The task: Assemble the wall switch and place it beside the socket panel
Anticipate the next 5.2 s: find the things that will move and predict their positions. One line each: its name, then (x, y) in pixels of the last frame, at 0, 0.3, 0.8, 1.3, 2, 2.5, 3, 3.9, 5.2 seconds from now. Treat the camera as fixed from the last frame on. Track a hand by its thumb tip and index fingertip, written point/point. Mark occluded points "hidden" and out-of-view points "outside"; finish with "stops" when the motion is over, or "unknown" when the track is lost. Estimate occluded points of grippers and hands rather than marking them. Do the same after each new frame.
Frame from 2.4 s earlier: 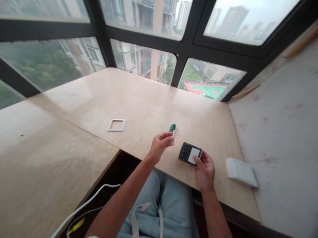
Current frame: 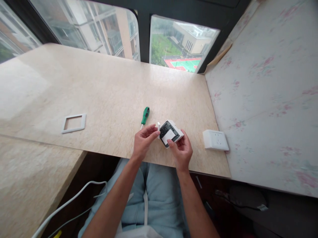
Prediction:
small white rocker key: (158, 126) (161, 128) (165, 129) (165, 129) (162, 131) (162, 132) (161, 127) (164, 129) (166, 138)
left hand: (160, 132)/(156, 125) (162, 134)/(160, 128) (163, 134)/(163, 130) (163, 134)/(163, 130) (164, 136)/(161, 128) (160, 136)/(161, 130) (159, 134)/(159, 130) (162, 135)/(163, 131) (168, 138)/(168, 130)
right hand: (169, 139)/(180, 130) (167, 141)/(181, 131) (168, 141)/(181, 131) (169, 141)/(179, 132) (170, 141)/(175, 133) (169, 141)/(176, 132) (168, 141)/(175, 132) (169, 140)/(175, 132) (175, 142)/(176, 135)

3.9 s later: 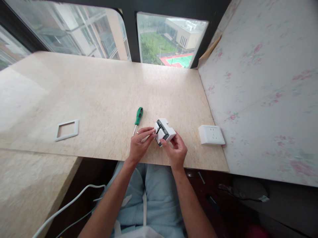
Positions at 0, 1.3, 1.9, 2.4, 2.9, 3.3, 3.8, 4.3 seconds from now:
wall switch body with dark face: (164, 132) (164, 138) (165, 138) stops
small white rocker key: (157, 128) (159, 137) (161, 137) (162, 137) stops
left hand: (155, 135)/(157, 131) (160, 137)/(162, 129) (162, 136)/(161, 129) (162, 136)/(161, 127) (163, 137)/(158, 125) (162, 135)/(157, 123) stops
right hand: (162, 140)/(169, 130) (169, 141)/(170, 133) (171, 138)/(169, 133) (172, 137)/(170, 133) (162, 144)/(175, 126) (162, 143)/(177, 124) (165, 138)/(176, 125) (164, 137)/(175, 126)

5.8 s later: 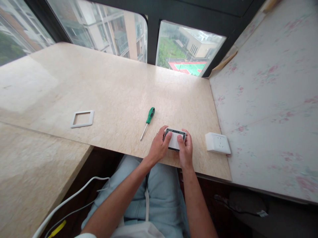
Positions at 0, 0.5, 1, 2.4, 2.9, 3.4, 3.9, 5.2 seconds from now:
wall switch body with dark face: (175, 140) (174, 136) (173, 137) (169, 137) stops
small white rocker key: (172, 140) (171, 134) (170, 135) (166, 135) stops
left hand: (170, 133)/(168, 127) (175, 144)/(167, 124) (174, 146)/(167, 127) (166, 146)/(164, 129) (164, 146)/(163, 130) (161, 147)/(165, 131) (161, 146)/(167, 133) (136, 136)/(139, 128)
right hand: (179, 135)/(182, 130) (178, 136)/(182, 128) (172, 139)/(182, 128) (167, 143)/(174, 130) (167, 145)/(165, 139) (166, 146)/(166, 136) stops

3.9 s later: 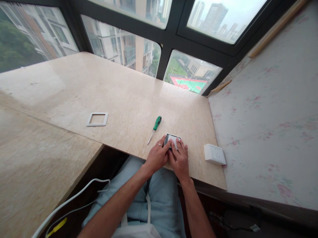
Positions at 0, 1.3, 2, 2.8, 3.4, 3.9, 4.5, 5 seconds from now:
white square switch frame: (97, 119) (97, 119) (98, 120) (102, 122) (142, 131) (171, 146) (176, 141) (183, 148)
left hand: (165, 151)/(172, 140) (145, 139)/(148, 133) (105, 124)/(86, 117) (107, 127)/(92, 117) (138, 139)/(128, 118) (165, 157)/(165, 128) (175, 152)/(170, 129) (181, 156)/(175, 138)

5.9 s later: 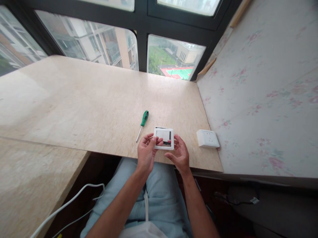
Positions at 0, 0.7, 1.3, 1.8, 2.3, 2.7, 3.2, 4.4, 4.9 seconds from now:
white square switch frame: (163, 139) (165, 138) (163, 136) (163, 136) (162, 132) (162, 133) (162, 131) (165, 141) (165, 142)
left hand: (156, 136)/(152, 135) (164, 148)/(159, 132) (160, 144)/(158, 131) (160, 139)/(158, 134) (154, 129)/(154, 129) (156, 130)/(154, 126) (157, 131)/(156, 125) (157, 138)/(158, 129) (157, 138)/(159, 132)
right hand: (166, 153)/(175, 135) (166, 148)/(174, 134) (164, 144)/(170, 132) (165, 141)/(170, 133) (171, 133)/(171, 130) (170, 134)/(172, 131) (168, 134)/(171, 129) (176, 137)/(172, 131) (175, 139)/(173, 133)

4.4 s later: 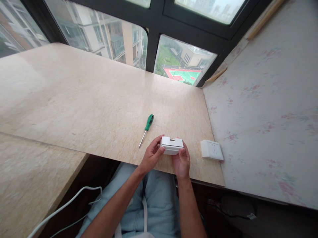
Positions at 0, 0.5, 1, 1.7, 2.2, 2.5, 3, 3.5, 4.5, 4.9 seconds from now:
wall switch body with dark face: (171, 145) (172, 146) (170, 143) (168, 140) (169, 141) (174, 142) (193, 146) (196, 146) (200, 146) (200, 146)
small white rocker key: hidden hidden (167, 148) (165, 138) (167, 138) (172, 140) (190, 144) (193, 145) (198, 145) (198, 145)
white square switch frame: (171, 150) (171, 152) (170, 146) (168, 138) (169, 139) (174, 140) (192, 145) (195, 146) (199, 145) (199, 145)
left hand: (164, 147)/(164, 136) (164, 148)/(165, 140) (162, 139)/(163, 135) (164, 137)/(163, 132) (166, 137)/(164, 132) (169, 140)/(169, 136) (190, 156)/(188, 151) (188, 154)/(190, 140) (196, 153)/(195, 139) (197, 153)/(195, 140)
right hand: (183, 148)/(178, 140) (182, 150)/(179, 142) (183, 148)/(181, 137) (166, 147)/(176, 136) (168, 147)/(179, 137) (168, 150)/(183, 140) (188, 153)/(199, 145) (198, 163)/(204, 155) (207, 162)/(213, 157) (208, 162)/(215, 157)

